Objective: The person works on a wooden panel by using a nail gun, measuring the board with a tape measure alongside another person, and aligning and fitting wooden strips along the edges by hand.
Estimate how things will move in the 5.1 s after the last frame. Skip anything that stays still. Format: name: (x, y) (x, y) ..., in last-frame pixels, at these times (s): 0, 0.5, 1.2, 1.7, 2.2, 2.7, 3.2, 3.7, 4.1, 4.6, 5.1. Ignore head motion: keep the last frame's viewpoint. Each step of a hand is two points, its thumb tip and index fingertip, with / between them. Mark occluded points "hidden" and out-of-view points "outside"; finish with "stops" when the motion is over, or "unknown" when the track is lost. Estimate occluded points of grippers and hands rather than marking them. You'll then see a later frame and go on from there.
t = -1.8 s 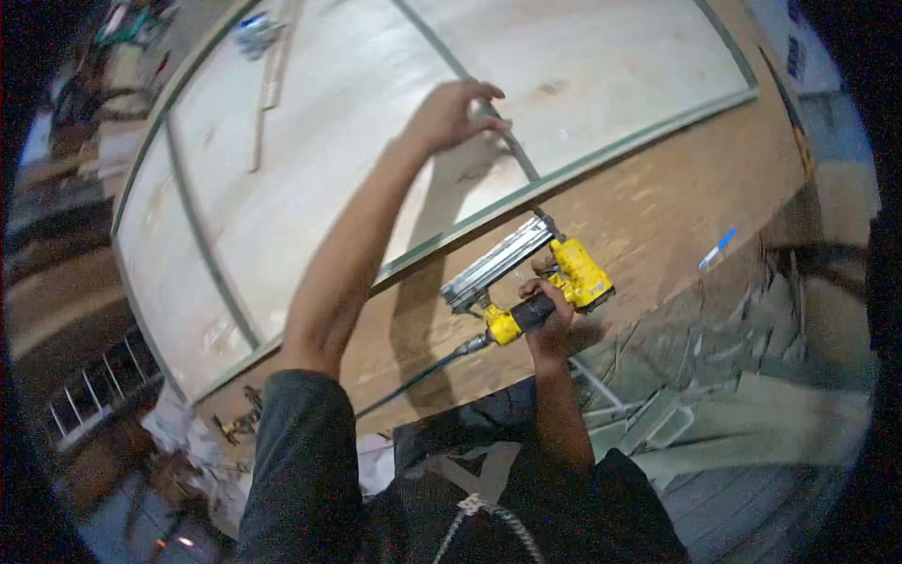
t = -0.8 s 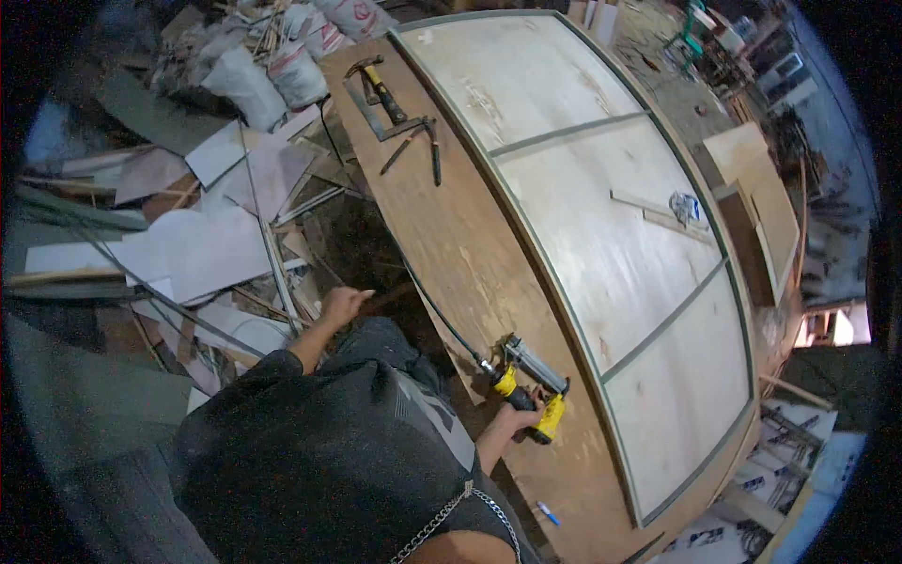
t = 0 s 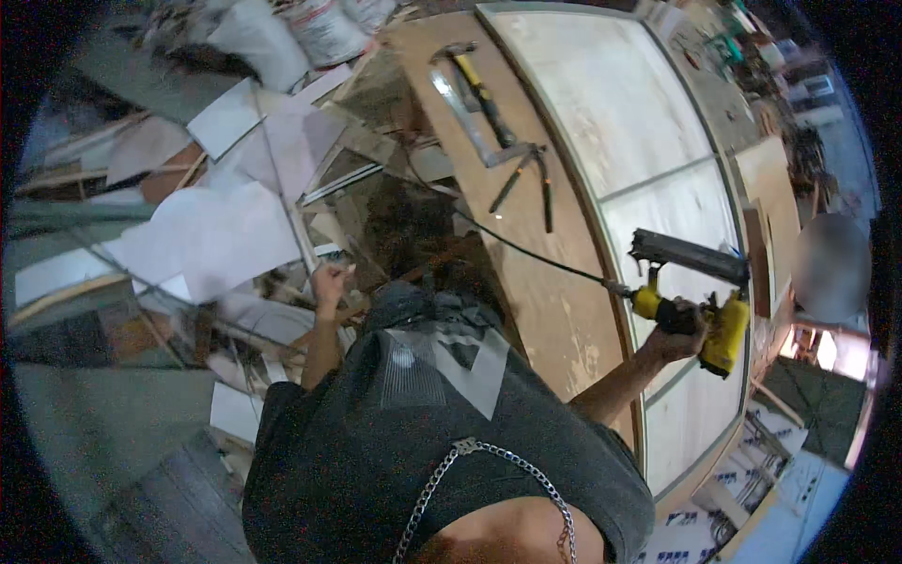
yellow pneumatic nail gun with air hose: (691, 300) (622, 147) (525, 22) (514, 10) (471, 84) (481, 118) (481, 153) (451, 160) (470, 74) stops
left hand: (341, 263)/(342, 274) (324, 307)/(325, 317) (272, 152)/(276, 163) (290, 125)/(288, 127) outside (339, 20)/(336, 26) (326, 50)/(324, 51) (432, 3)/(429, 6) (455, 7)/(449, 9) outside (585, 8)/(585, 12)
right hand: (699, 310)/(693, 302) (624, 169)/(619, 163) (545, 54)/(538, 56) (543, 66)/(532, 62) (489, 133)/(487, 135) (495, 165)/(494, 168) (491, 193)/(483, 198) (447, 203)/(436, 210) (518, 93)/(508, 98) (557, 41)/(551, 55) (544, 51)/(546, 56)

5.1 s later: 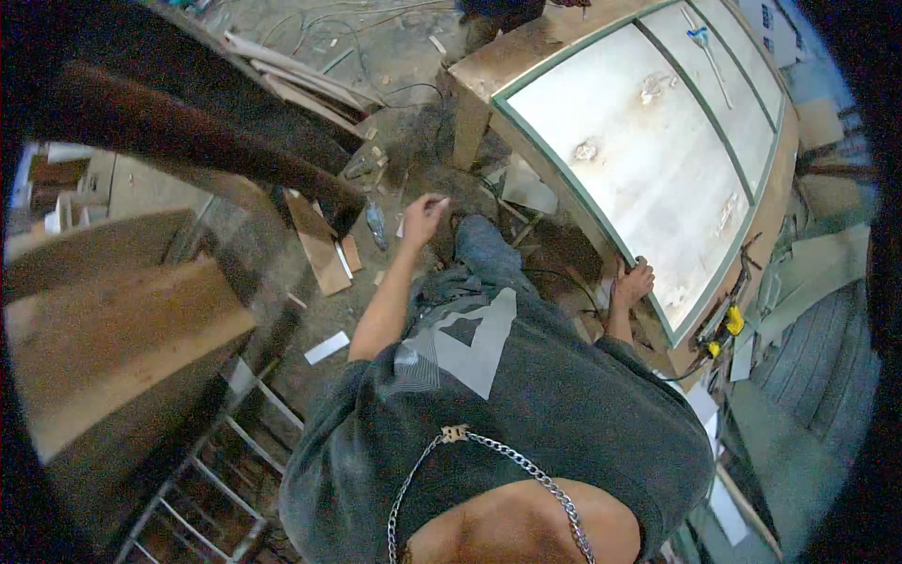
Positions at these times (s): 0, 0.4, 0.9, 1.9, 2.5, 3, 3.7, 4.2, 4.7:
left hand: (448, 200)/(441, 196) (529, 146)/(538, 124) (517, 153)/(529, 143) stops
right hand: (621, 259)/(640, 259) (615, 272)/(635, 265) (603, 284)/(625, 278) (604, 282)/(630, 275) (601, 275)/(627, 276) stops

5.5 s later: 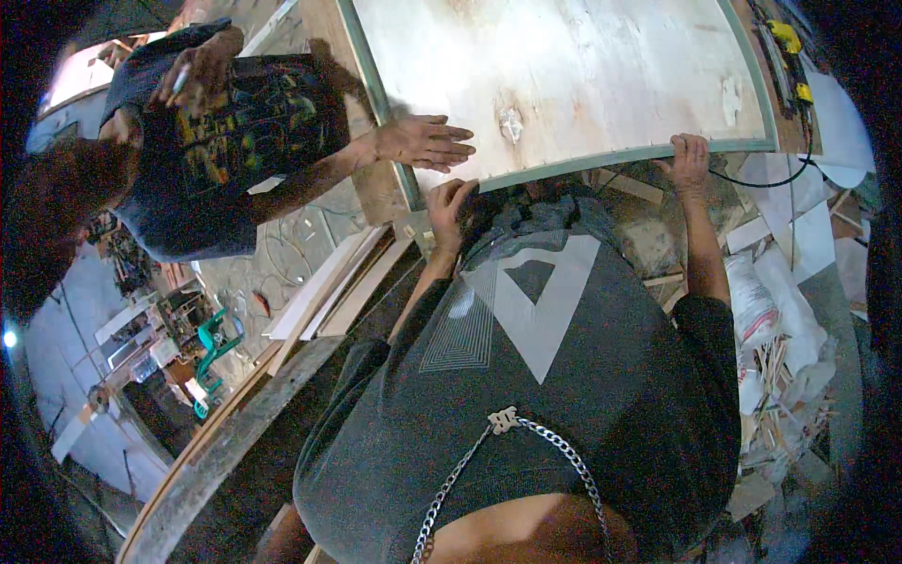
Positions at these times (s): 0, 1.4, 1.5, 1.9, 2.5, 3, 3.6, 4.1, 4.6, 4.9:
left hand: (474, 199)/(472, 178) (473, 203)/(473, 178) (474, 204)/(473, 177) (479, 199)/(475, 177) (483, 192)/(477, 177) (482, 192)/(476, 179) (502, 189)/(507, 167) (517, 186)/(520, 165) (525, 179)/(525, 164) (525, 180)/(523, 165)

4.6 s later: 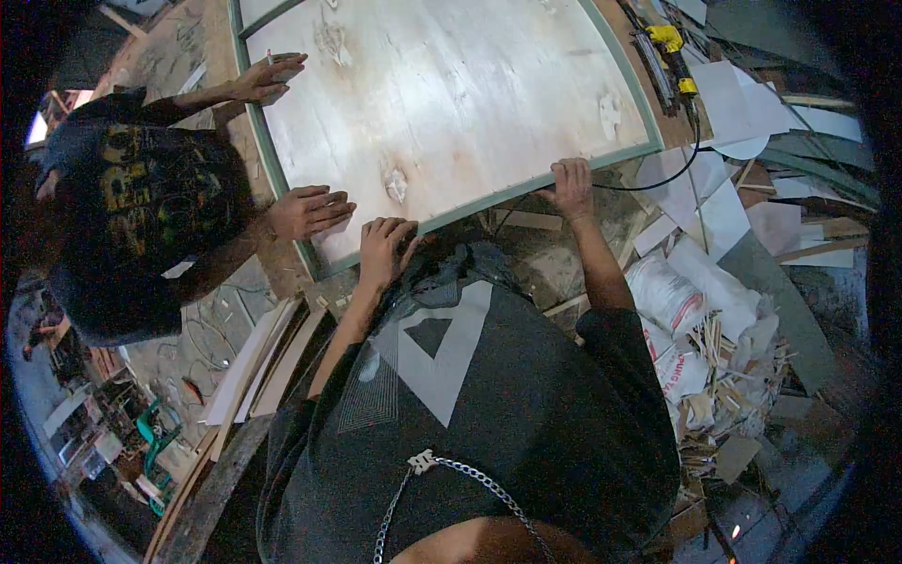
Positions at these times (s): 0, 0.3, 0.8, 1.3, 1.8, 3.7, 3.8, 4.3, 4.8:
left hand: (416, 234)/(414, 219) (417, 234)/(413, 220) (430, 229)/(429, 210) (425, 240)/(428, 215) (354, 253)/(347, 253) (316, 268)/(300, 268) (324, 260)/(307, 264) (436, 369)/(437, 368) (448, 375)/(460, 372)
right hand: (538, 188)/(555, 161) (538, 185)/(556, 161) (545, 186)/(558, 162) (538, 186)/(554, 161) (546, 183)/(559, 161) (531, 182)/(546, 158) (536, 181)/(554, 159) (526, 163)/(544, 143) (530, 156)/(533, 138)

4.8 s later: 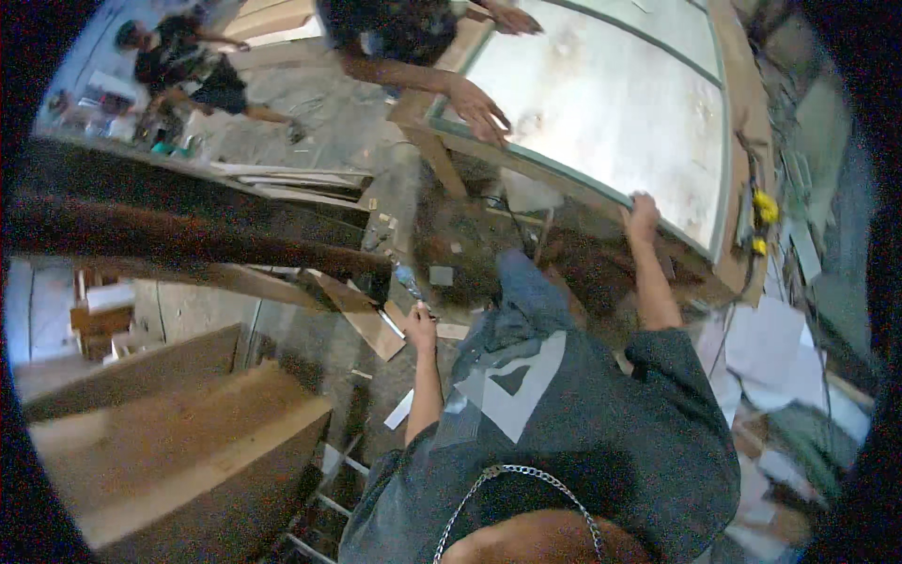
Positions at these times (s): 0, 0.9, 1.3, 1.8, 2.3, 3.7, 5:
left hand: (426, 297)/(433, 307) (521, 155)/(501, 168) (520, 157)/(493, 157) (516, 161)/(496, 160) (516, 163)/(494, 161) (514, 162)/(500, 172) (514, 159)/(496, 164)
right hand: (626, 211)/(637, 201) (615, 217)/(619, 204) (619, 218)/(619, 205) (617, 212)/(617, 208) (613, 209)/(617, 207) (625, 216)/(625, 206) (621, 214)/(624, 204)

